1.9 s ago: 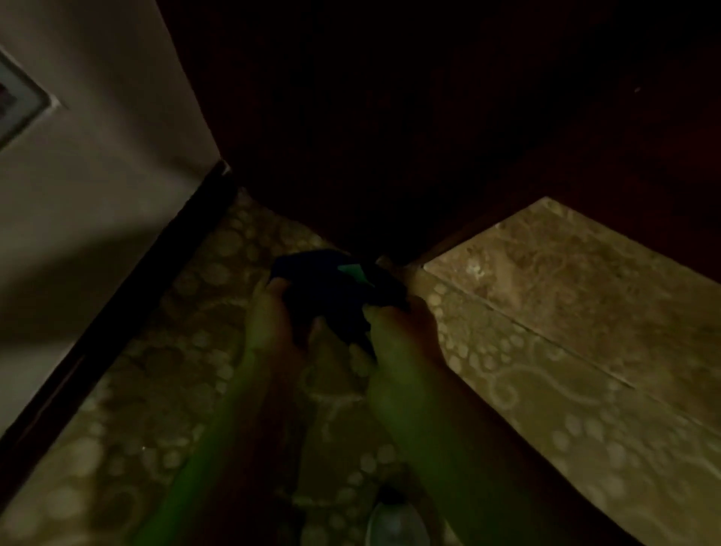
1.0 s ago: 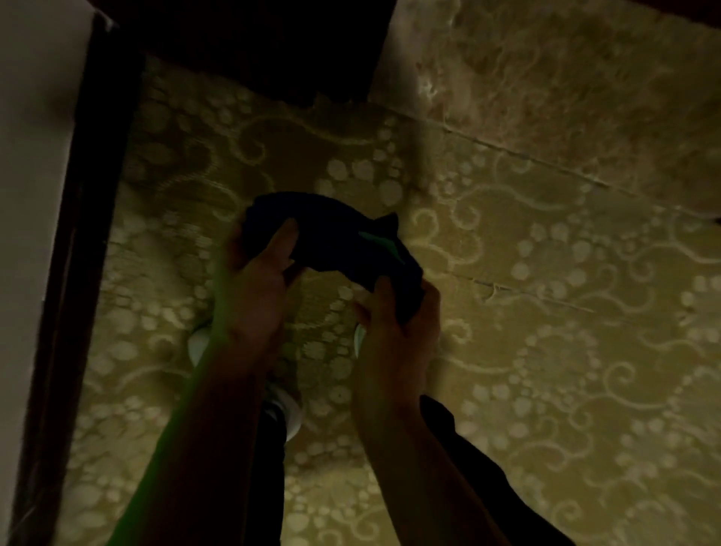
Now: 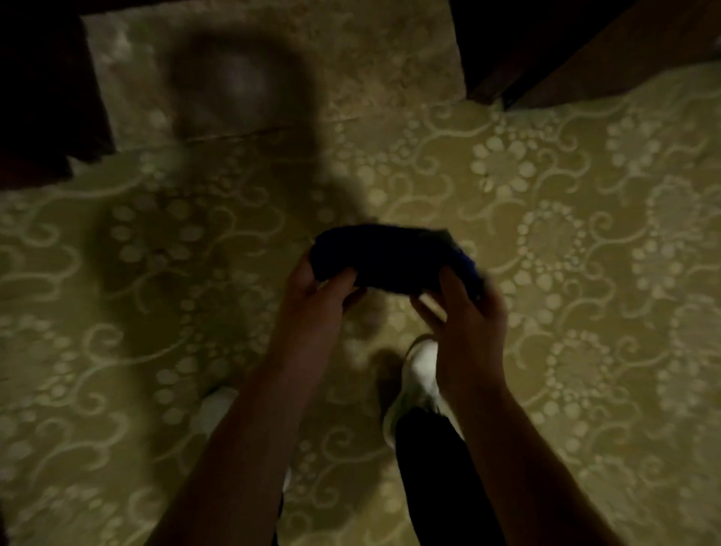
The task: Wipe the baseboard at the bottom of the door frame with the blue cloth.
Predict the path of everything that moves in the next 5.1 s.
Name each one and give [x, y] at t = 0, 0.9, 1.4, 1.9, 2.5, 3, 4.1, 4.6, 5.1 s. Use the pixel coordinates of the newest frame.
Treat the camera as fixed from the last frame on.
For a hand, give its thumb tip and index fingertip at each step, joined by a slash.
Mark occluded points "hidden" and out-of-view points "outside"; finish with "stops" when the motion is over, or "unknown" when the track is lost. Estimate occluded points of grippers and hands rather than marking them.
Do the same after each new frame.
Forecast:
blue cloth: [394, 259] [575, 155] [542, 129] [532, 114] [502, 114] [524, 82] [536, 111] stops
left hand: [352, 262]/[343, 232] [544, 142]/[525, 132] [525, 118]/[492, 122] [510, 103]/[491, 101] [483, 99]/[479, 95] [503, 54]/[483, 59] [518, 89]/[514, 93] [519, 89]/[524, 80] [516, 100]/[512, 93]
right hand: [443, 272]/[439, 260] [623, 165]/[613, 161] [570, 142]/[567, 139] [557, 119]/[554, 116] [509, 135]/[511, 120] [552, 105]/[542, 108] [553, 116]/[551, 107] [548, 118]/[544, 112] [558, 109]/[554, 106]

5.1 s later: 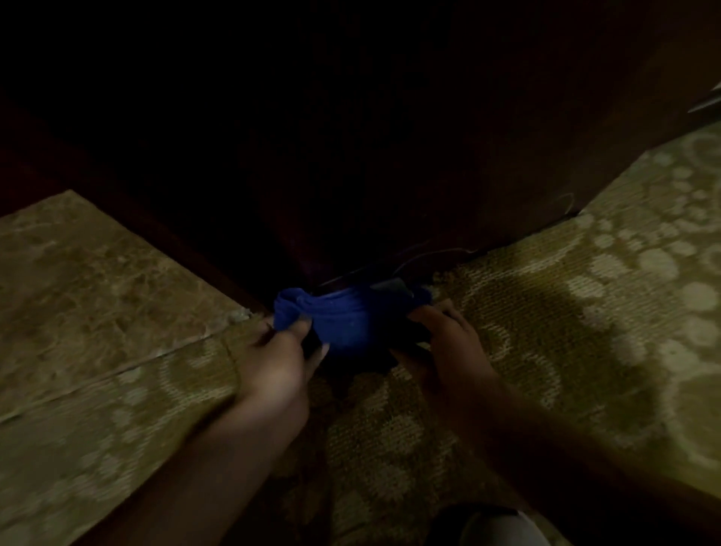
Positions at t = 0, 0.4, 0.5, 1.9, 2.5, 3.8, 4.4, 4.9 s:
blue cloth: [351, 323] [360, 304] [375, 284] [399, 271] [372, 289] [457, 265] [551, 207] [516, 215]
left hand: [306, 316]/[300, 301] [321, 309]/[307, 296] [325, 303]/[322, 284] [362, 278]/[354, 278] [340, 296]/[321, 290] [426, 278]/[406, 284] [509, 225]/[469, 245] [475, 238]/[464, 244]
right hand: [405, 311]/[402, 300] [407, 275]/[415, 261] [425, 253]/[431, 238] [457, 243]/[461, 234] [424, 267]/[425, 251] [497, 245]/[485, 234] [592, 197]/[589, 184] [570, 199]/[559, 190]

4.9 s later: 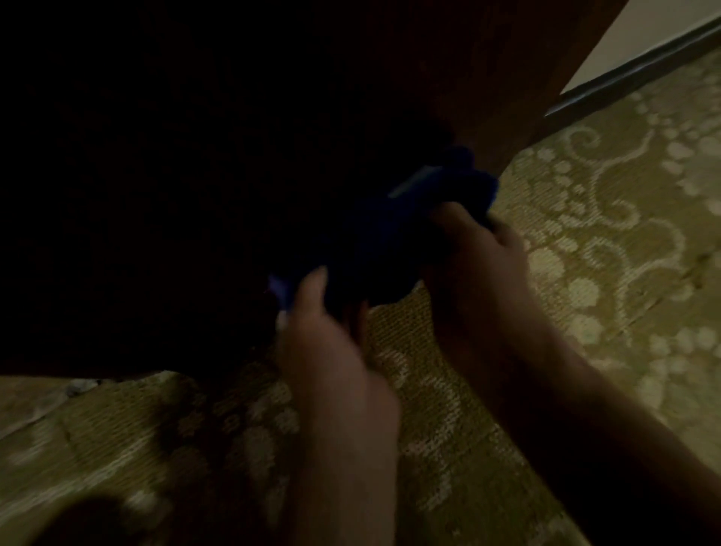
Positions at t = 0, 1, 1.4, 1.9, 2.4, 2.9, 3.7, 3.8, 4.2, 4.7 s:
blue cloth: [383, 240] [318, 345] [293, 426] [455, 342] [431, 305] [463, 235] [496, 200] [508, 163] [512, 191] [551, 96]
left hand: [339, 272]/[334, 276] [217, 337]/[225, 334] [168, 417]/[186, 406] [406, 364]/[392, 356] [370, 259]/[301, 288] [430, 255]/[400, 256] [468, 201]/[445, 201] [475, 171]/[427, 177] [500, 210]/[476, 207] [561, 137]/[505, 128]
right hand: [434, 220]/[427, 207] [384, 324]/[374, 303] [352, 426]/[359, 409] [511, 289]/[509, 285] [496, 291]/[461, 286] [514, 220]/[509, 213] [529, 175]/[523, 169] [552, 140]/[546, 120] [537, 162]/[540, 146] [575, 50]/[556, 46]

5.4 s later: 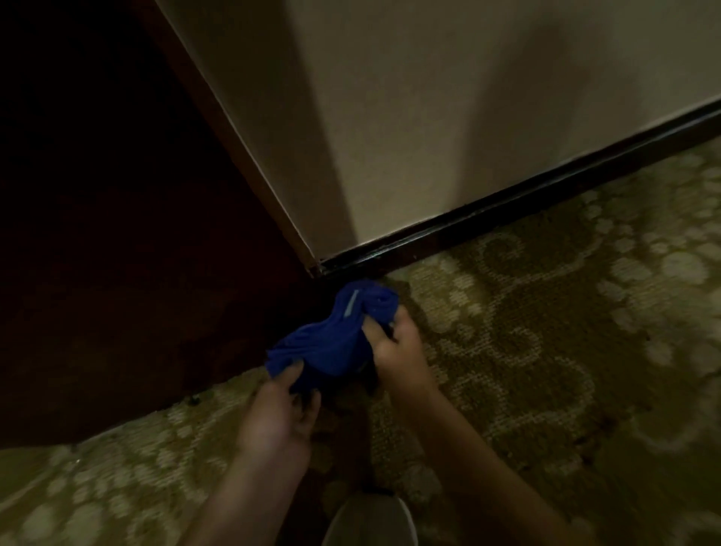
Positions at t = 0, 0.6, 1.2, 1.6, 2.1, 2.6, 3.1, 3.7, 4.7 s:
blue cloth: [335, 337] [482, 324] [458, 298] [413, 266] [417, 271] [457, 255] [439, 259] [425, 257] [479, 238]
left hand: [306, 356]/[293, 351] [429, 349]/[429, 340] [408, 320]/[379, 332] [372, 268]/[360, 281] [371, 252]/[381, 255] [416, 238]/[421, 243] [398, 245]/[410, 247] [380, 250]/[377, 254] [439, 232]/[438, 232]
right hand: [360, 312]/[363, 295] [548, 291]/[549, 262] [497, 285]/[484, 286] [436, 261]/[433, 256] [451, 273]/[467, 255] [488, 240]/[502, 236] [471, 246]/[477, 235] [453, 241]/[457, 228] [511, 221]/[517, 214]

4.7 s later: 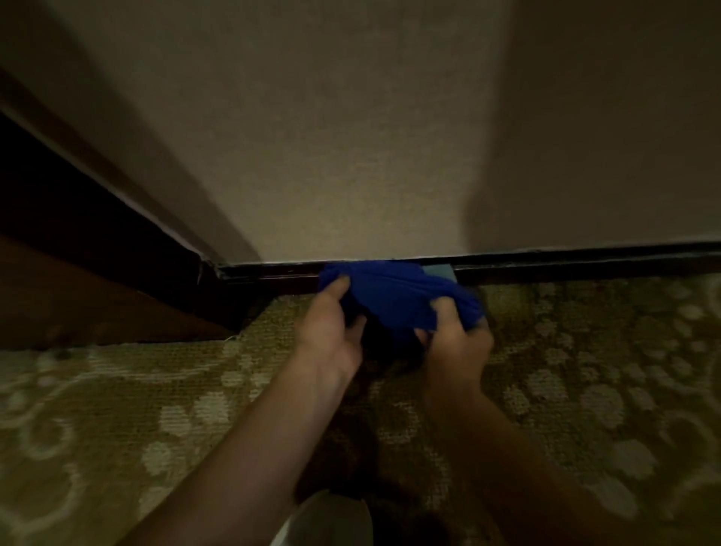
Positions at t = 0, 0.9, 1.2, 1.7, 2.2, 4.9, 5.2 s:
blue cloth: [394, 299] [326, 297] [394, 310] [412, 294] [367, 296] [531, 323] [517, 281]
left hand: [353, 279]/[352, 278] [285, 288]/[285, 286] [352, 320]/[350, 314] [366, 295]/[359, 292] [328, 275]/[321, 278] [461, 304]/[456, 323] [474, 271]/[455, 275]
right hand: [434, 294]/[449, 286] [367, 285]/[386, 278] [434, 295]/[455, 286] [444, 275]/[464, 278] [404, 278]/[423, 278] [584, 317]/[597, 316] [567, 274]/[559, 269]

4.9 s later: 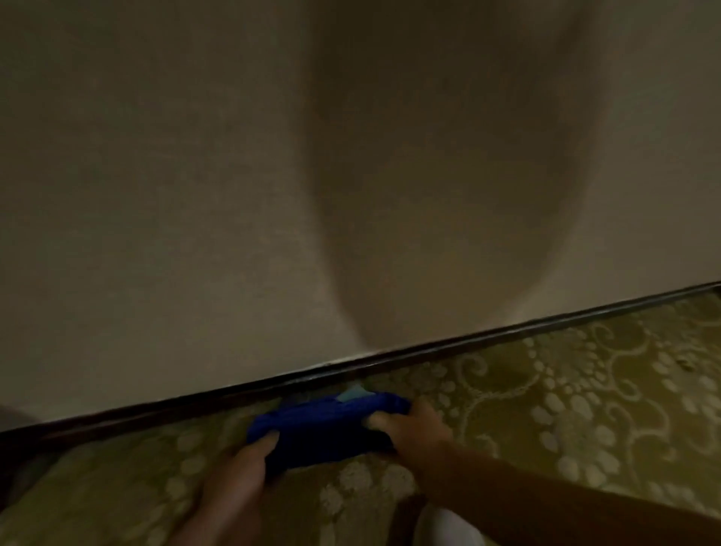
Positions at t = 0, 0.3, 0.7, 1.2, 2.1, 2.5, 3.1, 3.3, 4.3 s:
blue cloth: [327, 428] [314, 392] [344, 391] [360, 384] [329, 386] [380, 381] [381, 374] [392, 376] [401, 372]
left hand: [270, 421]/[273, 437] [276, 391]/[264, 394] [316, 383]/[299, 384] [334, 379]/[321, 378] [308, 374]/[301, 370] [356, 369]/[335, 375] [357, 368]/[339, 374] [376, 363]/[355, 373] [375, 375]/[371, 381]
right hand: [352, 420]/[373, 411] [347, 382]/[349, 374] [371, 376]/[375, 378] [393, 361]/[395, 371] [359, 388]/[355, 383] [412, 374]/[413, 372] [413, 370]/[414, 361] [422, 370]/[422, 359] [423, 359]/[426, 358]

